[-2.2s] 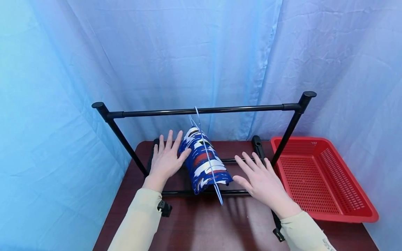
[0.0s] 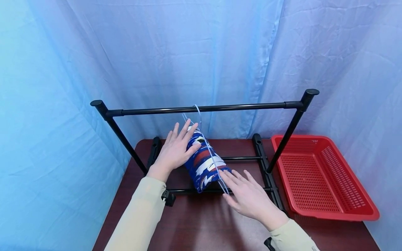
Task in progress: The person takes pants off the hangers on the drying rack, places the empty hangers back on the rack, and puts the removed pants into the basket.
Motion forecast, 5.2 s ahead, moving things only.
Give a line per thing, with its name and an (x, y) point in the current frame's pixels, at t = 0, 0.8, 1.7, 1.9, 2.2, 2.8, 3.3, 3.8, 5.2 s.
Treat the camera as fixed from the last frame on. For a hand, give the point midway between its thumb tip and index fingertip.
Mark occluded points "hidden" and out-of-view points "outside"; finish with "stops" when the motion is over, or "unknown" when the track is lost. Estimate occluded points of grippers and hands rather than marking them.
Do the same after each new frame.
blue, white and red patterned pants: (205, 162) (208, 164) (209, 166) (209, 167) (209, 167) (209, 167) (210, 168) (211, 168) (213, 170)
left hand: (200, 134) (201, 136) (202, 137) (201, 137) (200, 136) (198, 136) (197, 135) (193, 136) (187, 138)
right hand: (222, 183) (229, 176) (234, 172) (236, 171) (236, 171) (238, 169) (242, 170) (245, 168) (250, 166)

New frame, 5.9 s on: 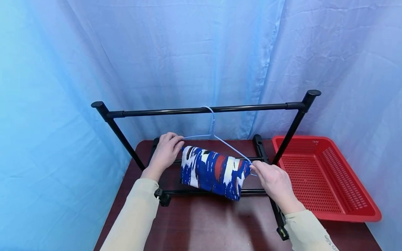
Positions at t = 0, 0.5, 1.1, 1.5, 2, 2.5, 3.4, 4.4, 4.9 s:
blue, white and red patterned pants: (214, 172) (215, 172) (214, 172) (215, 172) (214, 172) (216, 171) (219, 170) (220, 173) (221, 176)
light blue wire hanger: (212, 144) (213, 143) (213, 144) (213, 143) (213, 143) (215, 142) (219, 140) (222, 143) (225, 147)
right hand: (252, 167) (253, 167) (253, 167) (253, 168) (254, 168) (256, 165) (261, 165) (262, 171) (263, 176)

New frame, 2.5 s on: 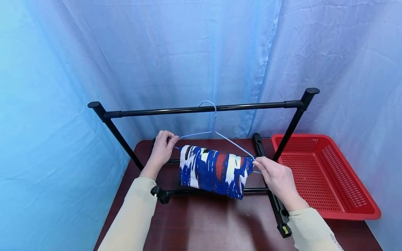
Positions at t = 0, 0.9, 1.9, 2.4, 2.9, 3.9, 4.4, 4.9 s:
blue, white and red patterned pants: (214, 171) (217, 170) (218, 173) (220, 175) (220, 176) (222, 181) stops
light blue wire hanger: (214, 141) (217, 139) (220, 143) (223, 146) (224, 148) (224, 151) stops
left hand: (177, 138) (179, 134) (181, 136) (183, 137) (184, 139) (185, 141) (183, 139) (180, 136)
right hand: (255, 164) (260, 164) (261, 171) (262, 176) (263, 178) (265, 180) stops

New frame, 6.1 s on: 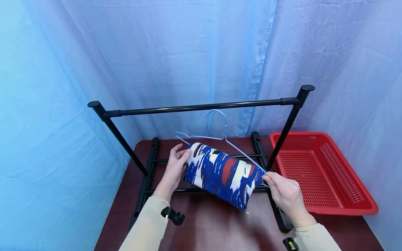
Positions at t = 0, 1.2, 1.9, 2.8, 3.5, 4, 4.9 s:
light blue wire hanger: (224, 146) (227, 150) (229, 150) (232, 148) (233, 148) (234, 147) (237, 146)
left hand: (187, 146) (204, 165) (204, 160) stops
right hand: (263, 178) (268, 180) (269, 180) (271, 181) stops

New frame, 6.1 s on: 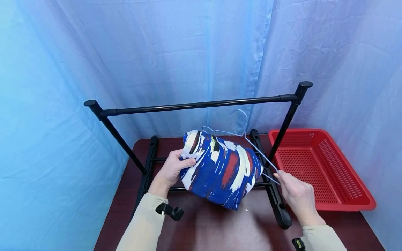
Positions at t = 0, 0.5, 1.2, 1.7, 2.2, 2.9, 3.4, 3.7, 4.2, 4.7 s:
blue, white and red patterned pants: (220, 169) (218, 168) (212, 172) stops
light blue wire hanger: (242, 142) (246, 141) (252, 139) (252, 138) (255, 134) stops
right hand: (278, 177) (281, 175) (285, 174) (286, 173) (287, 170) (283, 170) (281, 170) (278, 170) stops

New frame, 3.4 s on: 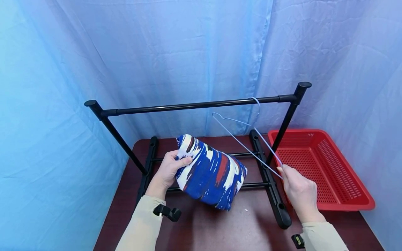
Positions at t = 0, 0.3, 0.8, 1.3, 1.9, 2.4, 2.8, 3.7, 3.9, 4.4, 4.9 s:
left hand: (194, 153) (195, 153) (194, 154) (196, 155) (199, 157) (201, 158) (202, 160) (204, 163) stops

